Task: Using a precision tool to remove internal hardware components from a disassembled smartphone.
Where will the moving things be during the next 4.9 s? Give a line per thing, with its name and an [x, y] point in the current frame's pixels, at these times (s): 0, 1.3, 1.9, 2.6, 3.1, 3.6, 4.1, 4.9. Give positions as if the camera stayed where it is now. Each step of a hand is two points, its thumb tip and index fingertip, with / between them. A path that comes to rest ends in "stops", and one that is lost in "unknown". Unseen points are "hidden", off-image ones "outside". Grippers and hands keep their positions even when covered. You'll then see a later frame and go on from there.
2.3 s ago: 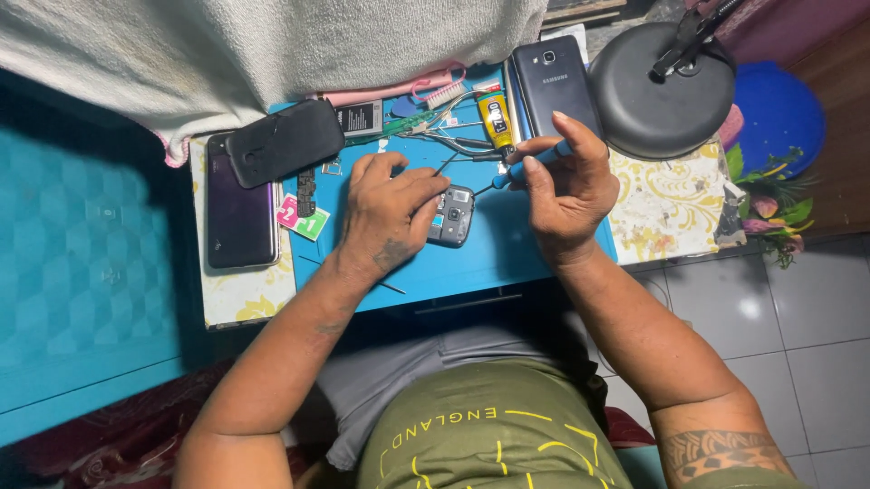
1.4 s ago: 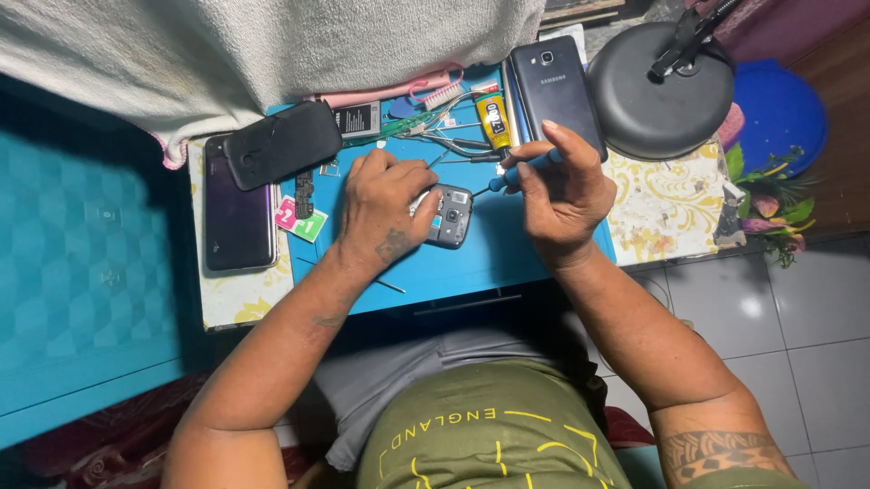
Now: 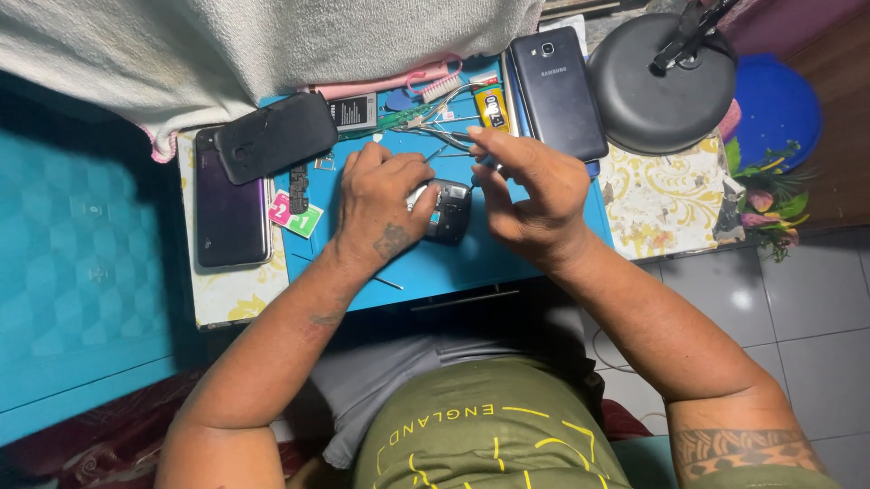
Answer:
blue precision screwdriver: [485, 168] [481, 171] [502, 185] [492, 175] [487, 159] [490, 156] stops
disassembled smartphone with exposed internals: [446, 213] [444, 212] [438, 213] [441, 212] [439, 195] [439, 196] [441, 196] [447, 197]
left hand: [442, 186]/[432, 179] [444, 183]/[427, 170] [409, 170]/[444, 165] [472, 230]/[447, 186] [412, 184]/[436, 169] [396, 165]/[441, 147] [415, 172]/[444, 171] [429, 167]/[446, 168]
right hand: [481, 159]/[471, 133] [487, 169]/[467, 132] [505, 186]/[507, 157] [491, 167]/[485, 140] [494, 157]/[488, 128] [479, 148]/[485, 122] [495, 166]/[510, 124] [494, 159]/[502, 133]

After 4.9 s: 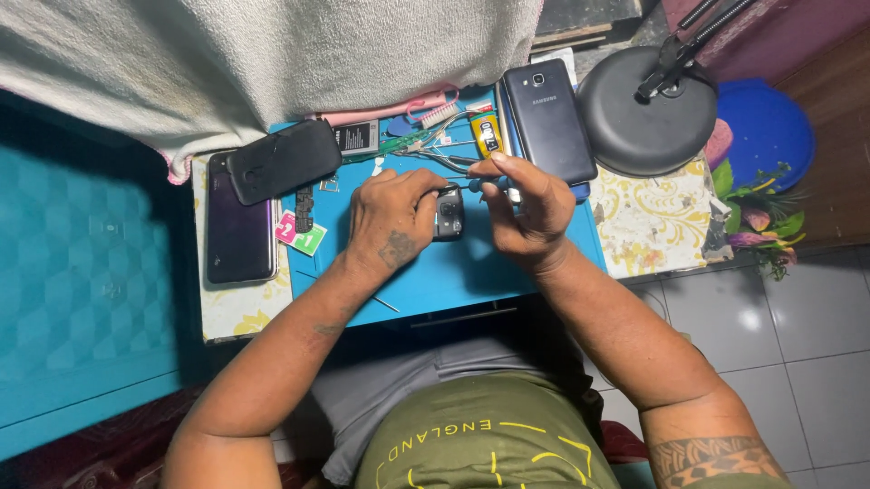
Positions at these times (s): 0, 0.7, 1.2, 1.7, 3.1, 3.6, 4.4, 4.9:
blue precision screwdriver: [487, 183] [488, 182] [491, 178] [495, 176] [501, 165] [496, 166] [492, 167] [491, 171]
left hand: [428, 189]/[443, 190] [429, 199]/[440, 196] [430, 200]/[440, 194] [430, 202]/[440, 198] [440, 202]/[442, 197] [445, 202]/[443, 207] stops
right hand: [487, 182]/[493, 159] [488, 180]/[498, 155] [488, 175]/[502, 148] [489, 172]/[513, 140] [500, 164]/[538, 115] [491, 168]/[518, 126] [487, 167]/[494, 128] [491, 168]/[497, 136]

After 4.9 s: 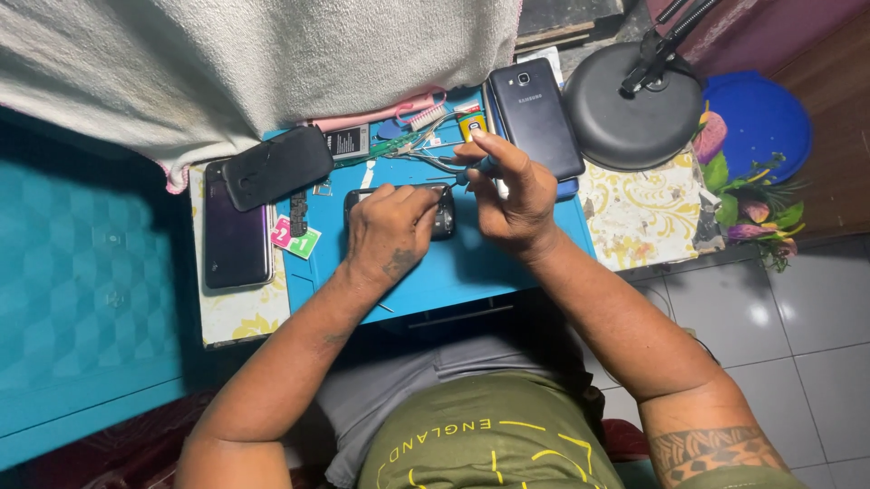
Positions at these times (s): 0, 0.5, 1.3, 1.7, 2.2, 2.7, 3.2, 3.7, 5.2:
blue precision screwdriver: [476, 168] [478, 168] [479, 168] [474, 170] [464, 171] [466, 169] [462, 168] [451, 160] [490, 146]
right hand: [477, 166]/[480, 135] [472, 168]/[479, 138] [473, 164]/[485, 130] [469, 172]/[478, 135] [462, 176]/[459, 141] [465, 173]/[464, 137] [458, 164]/[453, 134] [459, 158]/[448, 122] [495, 135]/[512, 92]

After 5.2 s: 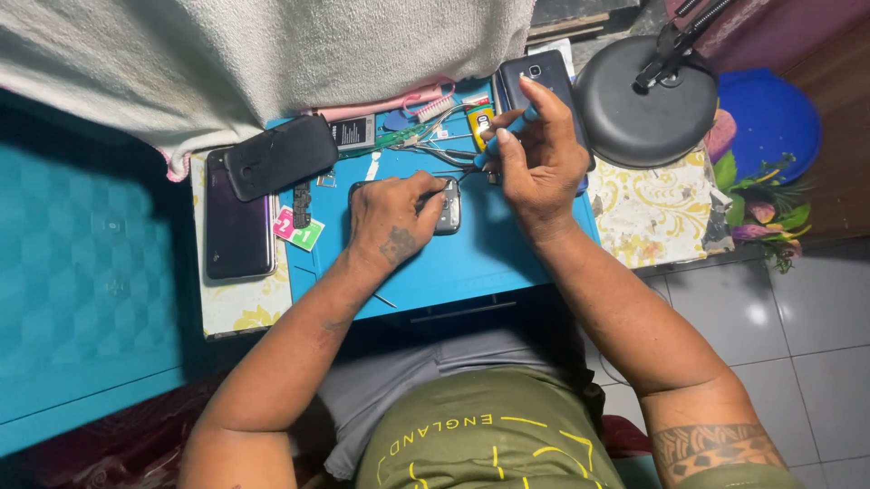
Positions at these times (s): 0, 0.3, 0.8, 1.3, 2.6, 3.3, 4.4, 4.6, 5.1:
blue precision screwdriver: [500, 140] [503, 138] [505, 135] [505, 135] [508, 132] [509, 137] [498, 146] [490, 158] [476, 171]
right hand: [505, 129]/[526, 84] [508, 126]/[530, 82] [509, 122]/[531, 80] [508, 123]/[530, 79] [507, 117]/[535, 69] [511, 124]/[534, 79] [503, 134]/[517, 95] [492, 144]/[508, 102] [469, 168]/[466, 145]

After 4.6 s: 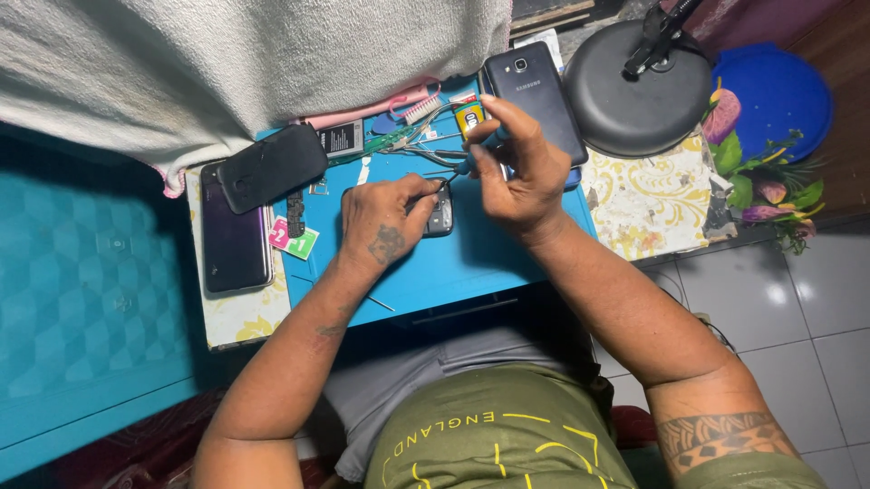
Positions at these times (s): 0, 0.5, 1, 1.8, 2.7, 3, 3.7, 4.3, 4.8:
blue precision screwdriver: [477, 155] [462, 169] [466, 165] [460, 168] [461, 169] [458, 170] [462, 170] [470, 164] [482, 156]
left hand: [431, 192]/[432, 191] [432, 193]/[435, 188] [434, 193]/[435, 188] [433, 194]/[438, 189] [425, 207]/[437, 194] [428, 207]/[434, 200] [440, 203]/[423, 223] [433, 204]/[431, 212] [429, 207]/[438, 197]
right hand: [478, 141]/[491, 97] [456, 167]/[449, 144] [461, 164]/[453, 136] [469, 166]/[452, 144] [467, 163]/[455, 145] [456, 170]/[450, 155] [460, 165]/[451, 143] [477, 163]/[470, 128] [488, 149]/[491, 112]

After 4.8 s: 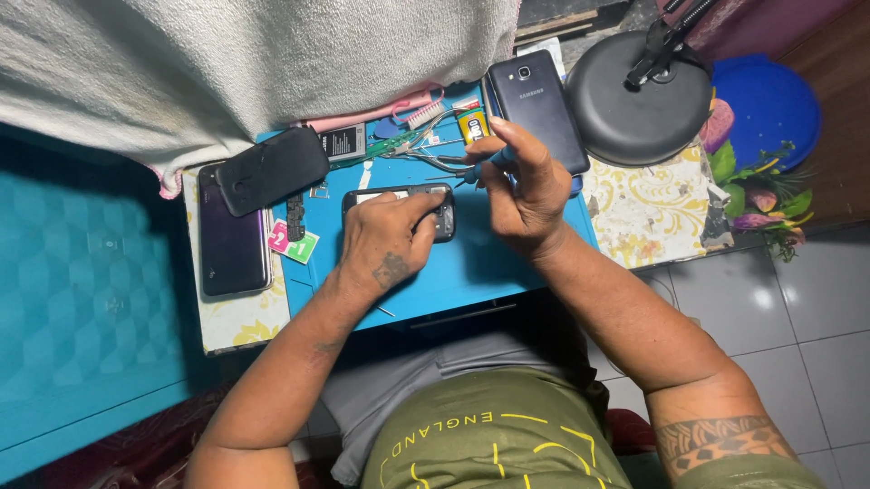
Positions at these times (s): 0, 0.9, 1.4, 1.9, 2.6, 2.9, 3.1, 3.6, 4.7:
blue precision screwdriver: [487, 166] [498, 146] [500, 143] [501, 135] [501, 125] [510, 124] [506, 129] stops
left hand: [431, 215]/[440, 204] [415, 208]/[431, 188] [415, 211]/[432, 193] [439, 211]/[440, 188] stops
right hand: [492, 159]/[496, 123] [505, 133]/[522, 89] [507, 129]/[526, 84] [501, 122]/[529, 66] [490, 124]/[531, 50] [500, 120]/[540, 51] [499, 123]/[538, 57] [499, 122]/[535, 57] [495, 125]/[529, 63]

